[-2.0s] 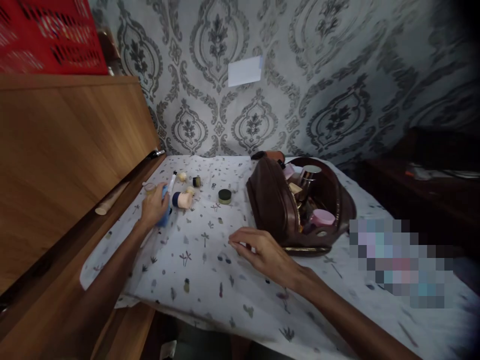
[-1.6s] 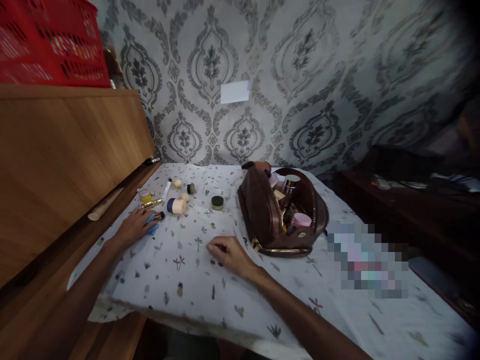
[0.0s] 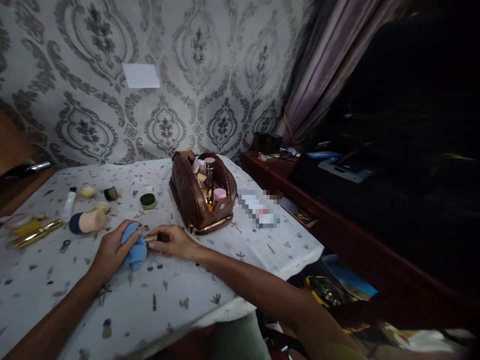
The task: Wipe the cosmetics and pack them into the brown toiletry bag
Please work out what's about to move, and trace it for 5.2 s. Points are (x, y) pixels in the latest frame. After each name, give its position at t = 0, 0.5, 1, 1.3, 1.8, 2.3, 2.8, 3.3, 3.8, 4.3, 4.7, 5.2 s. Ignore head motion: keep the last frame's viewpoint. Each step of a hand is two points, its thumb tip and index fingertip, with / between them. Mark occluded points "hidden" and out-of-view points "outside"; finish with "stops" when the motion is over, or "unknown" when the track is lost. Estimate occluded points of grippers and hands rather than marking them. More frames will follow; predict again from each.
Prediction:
blue cloth: (134, 247) (143, 243) (141, 242) (139, 245) (140, 244) (135, 244) (135, 244) (136, 248) (144, 238) (151, 228) (153, 231) (151, 235)
amber bottle with black and gold cap: (150, 238) (150, 235) (149, 231) (148, 231) (148, 231) (149, 231) (147, 232) (155, 236) (163, 229) (165, 228) stops
left hand: (143, 228)/(140, 228) (152, 240)/(157, 226) (151, 239)/(150, 228) (150, 236)/(147, 236) (150, 237)/(147, 230) (148, 233)/(144, 221) (147, 235)/(143, 228) (143, 229)/(143, 234) unknown
right hand: (144, 247)/(147, 240) (152, 230)/(152, 232) (156, 221)/(159, 232) (154, 226)/(155, 233) (154, 223)/(159, 234) (154, 226)/(157, 223) (154, 227)/(156, 230) (147, 246)/(151, 240) (148, 241)/(153, 237) (150, 236)/(157, 232) (154, 240)/(156, 236) (159, 241)/(157, 228)

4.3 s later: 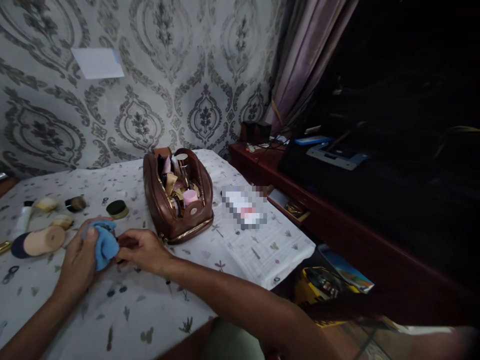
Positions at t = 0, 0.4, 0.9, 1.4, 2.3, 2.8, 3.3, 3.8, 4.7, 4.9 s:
blue cloth: (104, 245) (109, 247) (109, 252) (113, 244) (100, 240) (104, 248) (87, 247) (104, 252) (148, 203) (147, 207)
amber bottle with black and gold cap: (115, 246) (118, 245) (122, 243) (127, 235) (117, 235) (117, 240) (111, 238) (127, 242) (176, 190) (177, 201)
left hand: (98, 223)/(110, 224) (114, 235)/(115, 233) (114, 239)/(111, 243) (124, 241)/(125, 232) (112, 245)/(107, 250) (119, 260)/(122, 233) (106, 248)/(101, 247) (115, 215)/(128, 234) (134, 215)/(166, 189) (133, 220)/(163, 193)
right hand: (96, 257)/(114, 249) (112, 258)/(115, 252) (117, 258)/(116, 243) (121, 241)/(114, 235) (116, 228)/(121, 221) (109, 232)/(125, 236) (105, 233)/(124, 233) (132, 252)/(126, 243) (172, 194)/(172, 199) (175, 203)/(176, 212)

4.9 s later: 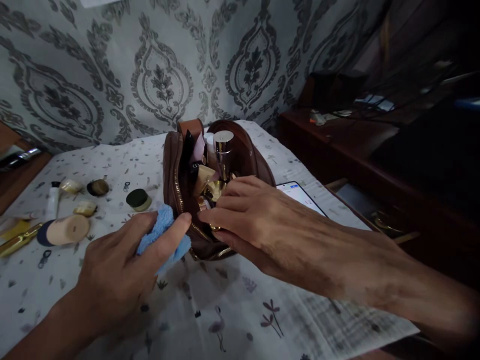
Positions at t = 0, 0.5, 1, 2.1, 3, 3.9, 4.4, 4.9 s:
blue cloth: (164, 232) (164, 229) (168, 232) outside (98, 285) (96, 281) stops
shiny gold bottle: (19, 240) (19, 240) (19, 240) (30, 244) (129, 245) (126, 263) (123, 253) (120, 256)
left hand: (147, 243)/(191, 218) (140, 242)/(191, 216) (143, 243)/(193, 214) outside/(5, 250) (90, 259)/(110, 252) unknown
right hand: (211, 234)/(212, 246) (220, 226)/(211, 227) (211, 218)/(212, 224) (95, 305)/(88, 305) (92, 278)/(114, 251) (109, 298)/(112, 266) (91, 291)/(117, 253) (107, 267)/(120, 272)

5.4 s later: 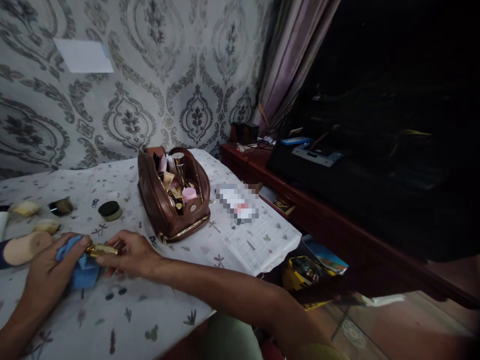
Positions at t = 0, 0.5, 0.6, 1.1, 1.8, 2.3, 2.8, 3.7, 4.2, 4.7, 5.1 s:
blue cloth: (82, 267) (80, 265) (80, 265) (93, 263) (92, 264) (129, 225) (148, 219) stops
shiny gold bottle: (102, 250) (97, 253) (96, 255) (100, 243) (114, 245) (175, 216) (183, 184) (187, 167) (186, 165) (180, 192) (169, 196)
right hand: (86, 264)/(103, 252) (99, 247)/(97, 263) (91, 249)/(95, 263) (89, 246)/(106, 240) (106, 236)/(110, 229) (188, 210)/(187, 207) (192, 179)/(188, 174) (181, 154)/(182, 156) (170, 161)/(169, 157) (183, 192)/(177, 188) (175, 198)/(165, 198)

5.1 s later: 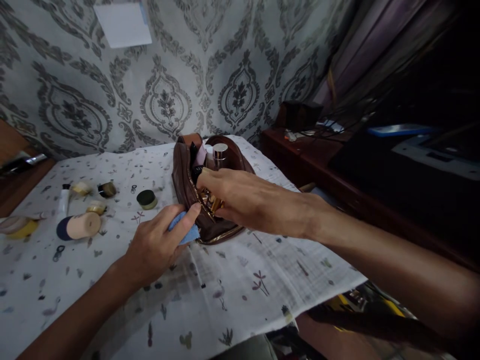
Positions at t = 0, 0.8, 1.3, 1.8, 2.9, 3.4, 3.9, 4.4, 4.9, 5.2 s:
blue cloth: (186, 229) (186, 232) (187, 232) (162, 238) (52, 213) (44, 223) (32, 238) (108, 250) (95, 276) (99, 272)
white tube with pink-ringed cap: (36, 216) (36, 216) (36, 216) hidden hidden hidden hidden (116, 237) (115, 255) (113, 263)
left hand: (189, 229)/(199, 206) (187, 231)/(197, 203) (184, 232)/(196, 208) (163, 238)/(173, 217) (53, 210)/(57, 202) (36, 216)/(52, 213) (46, 219)/(50, 212) (91, 217)/(111, 209) (105, 226)/(109, 243) (106, 229)/(107, 245)
right hand: (218, 206)/(208, 205) (220, 207)/(209, 206) (226, 205)/(209, 201) (223, 181)/(206, 166) (124, 259)/(118, 265) (134, 261)/(125, 266) (120, 259)/(123, 249) (117, 257)/(129, 248) (119, 260)/(129, 261) (112, 259)/(120, 266)

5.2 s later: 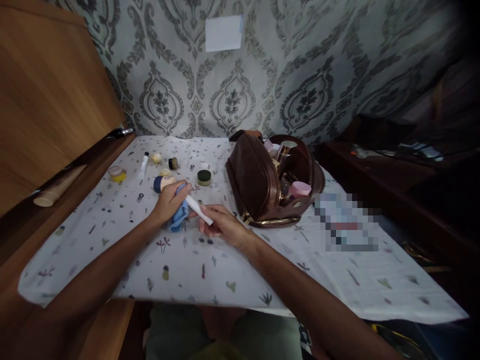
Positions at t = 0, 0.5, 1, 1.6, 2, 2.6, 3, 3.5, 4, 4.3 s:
blue cloth: (179, 214) (179, 210) (196, 219) (183, 220) (185, 219) (266, 180) (264, 186) (267, 185) (263, 187) (248, 192)
white tube with pink-ringed cap: (197, 208) (191, 205) (195, 185) (203, 202) (203, 203) outside (411, 139) (342, 152) (301, 160) hidden
left hand: (190, 185)/(185, 198) (185, 178)/(185, 192) (204, 194)/(204, 198) (182, 175)/(187, 196) (185, 172)/(187, 186) (276, 181)/(279, 172) (266, 184)/(284, 172) (268, 185)/(287, 168) (270, 186)/(284, 169) (254, 192)/(262, 174)
right hand: (197, 205)/(192, 216) (198, 206)/(198, 215) (203, 196)/(206, 208) (201, 205)/(199, 201) (198, 218)/(191, 209) (390, 184)/(372, 176) (355, 154)/(335, 158) (272, 163)/(270, 160) (279, 171)/(276, 179) (286, 165)/(283, 177)

